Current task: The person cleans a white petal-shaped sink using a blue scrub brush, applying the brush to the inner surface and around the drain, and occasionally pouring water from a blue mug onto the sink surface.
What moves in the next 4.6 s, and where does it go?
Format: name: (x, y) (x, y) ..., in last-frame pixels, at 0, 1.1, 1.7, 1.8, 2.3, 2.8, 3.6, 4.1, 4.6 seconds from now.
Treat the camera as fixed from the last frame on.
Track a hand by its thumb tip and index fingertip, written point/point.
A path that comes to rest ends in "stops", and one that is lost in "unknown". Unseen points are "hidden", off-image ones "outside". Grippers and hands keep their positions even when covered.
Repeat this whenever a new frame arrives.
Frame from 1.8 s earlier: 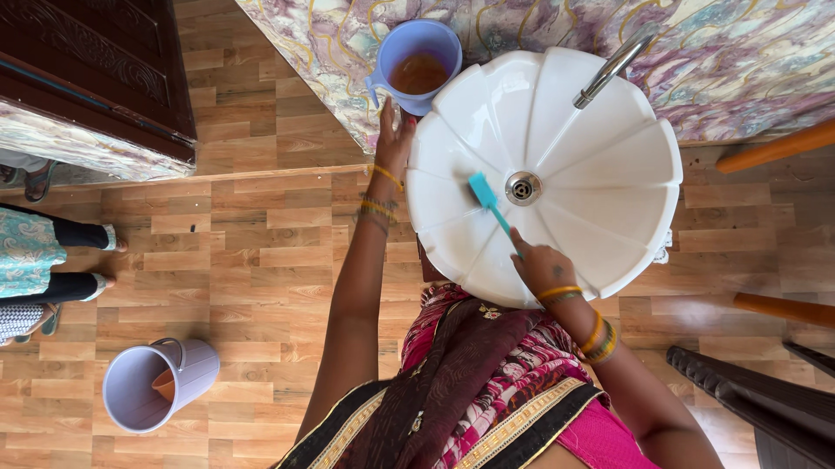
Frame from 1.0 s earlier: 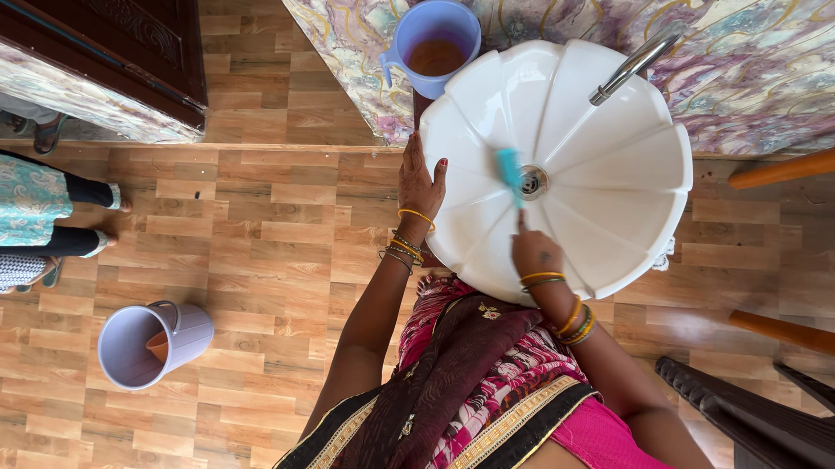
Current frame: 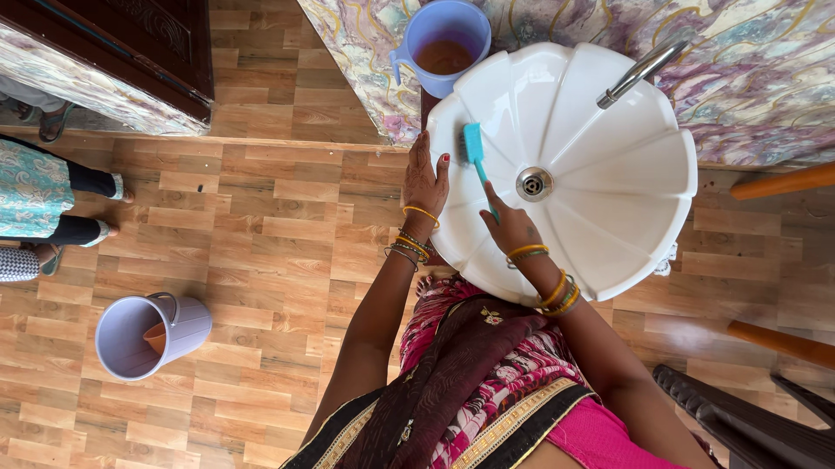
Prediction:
turquoise scrub brush: (478, 156) (525, 136) (492, 132) (492, 140) (477, 155) (493, 133) (508, 116) (558, 116) (519, 207)
right hand: (484, 216)/(488, 183) (538, 189)/(536, 162) (508, 189)/(506, 158) (505, 197)/(505, 165) (489, 216)/(489, 183) (500, 192)/(505, 159) (519, 176)/(521, 139) (571, 174)/(569, 142) (530, 260)/(527, 230)

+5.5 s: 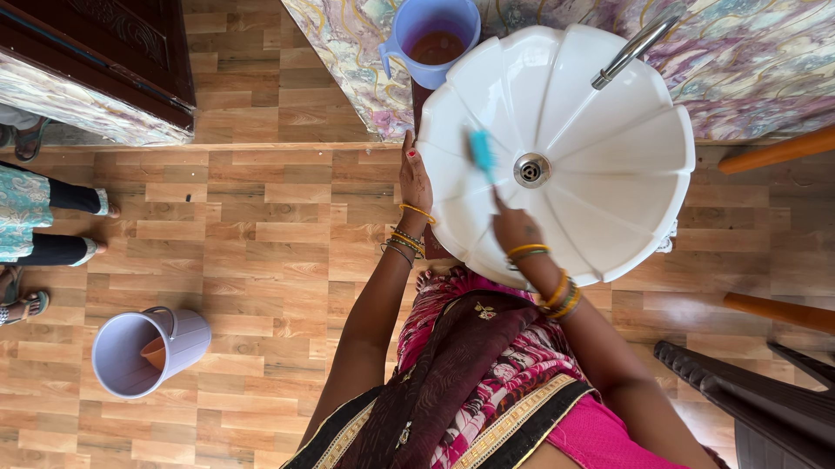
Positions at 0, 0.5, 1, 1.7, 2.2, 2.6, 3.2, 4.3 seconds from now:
turquoise scrub brush: (485, 163) (525, 176) (534, 181) (484, 171) (491, 198) (513, 188) (490, 195) (477, 183)
left hand: (412, 150)/(406, 130) (418, 148)/(410, 129) (425, 150)/(414, 129) (424, 164)/(414, 145) (416, 180)/(405, 161) (415, 179)/(404, 160) (426, 181)/(402, 161) (454, 185)/(421, 155)
right hand: (494, 218)/(496, 184) (522, 227)/(528, 196) (534, 228)/(542, 200) (493, 223)/(496, 191) (507, 251)/(503, 218) (529, 241)/(524, 210) (510, 249)/(504, 215) (511, 236)/(500, 204)

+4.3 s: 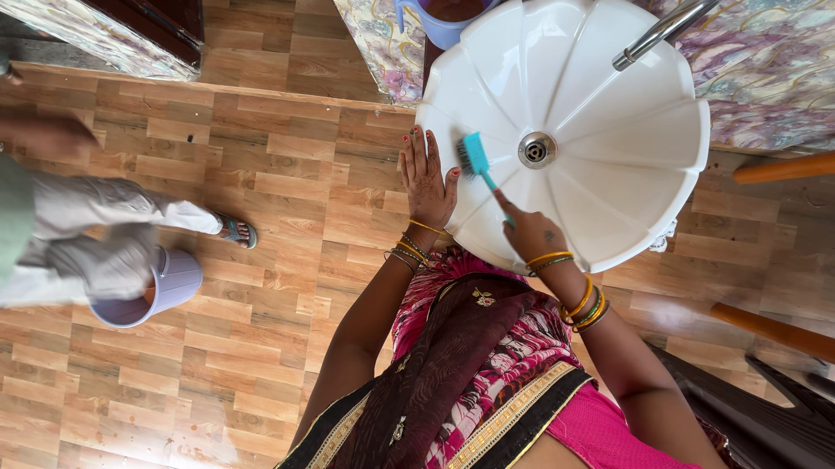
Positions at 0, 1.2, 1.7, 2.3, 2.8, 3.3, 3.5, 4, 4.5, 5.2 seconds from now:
turquoise scrub brush: (481, 167) (504, 136) (493, 122) (506, 135) (548, 108) (547, 114) (545, 112) (531, 166) (517, 142) (492, 126)
right hand: (511, 226)/(503, 191) (526, 194)/(515, 161) (518, 184)/(505, 150) (537, 191)/(519, 160) (567, 170)/(556, 137) (559, 173)/(554, 140) (553, 173)/(551, 139) (538, 222)/(538, 190) (530, 203)/(527, 166) (496, 191)/(502, 153)

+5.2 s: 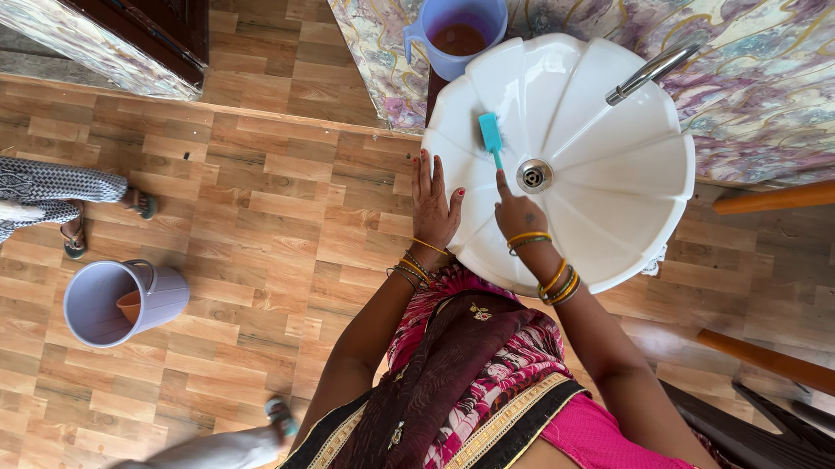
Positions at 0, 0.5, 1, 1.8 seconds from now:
turquoise scrub brush: (493, 145) (492, 171) (491, 153) (484, 164)
right hand: (496, 207)/(502, 170) (502, 234)/(504, 197) (499, 222)/(503, 178) (495, 232)/(497, 190)

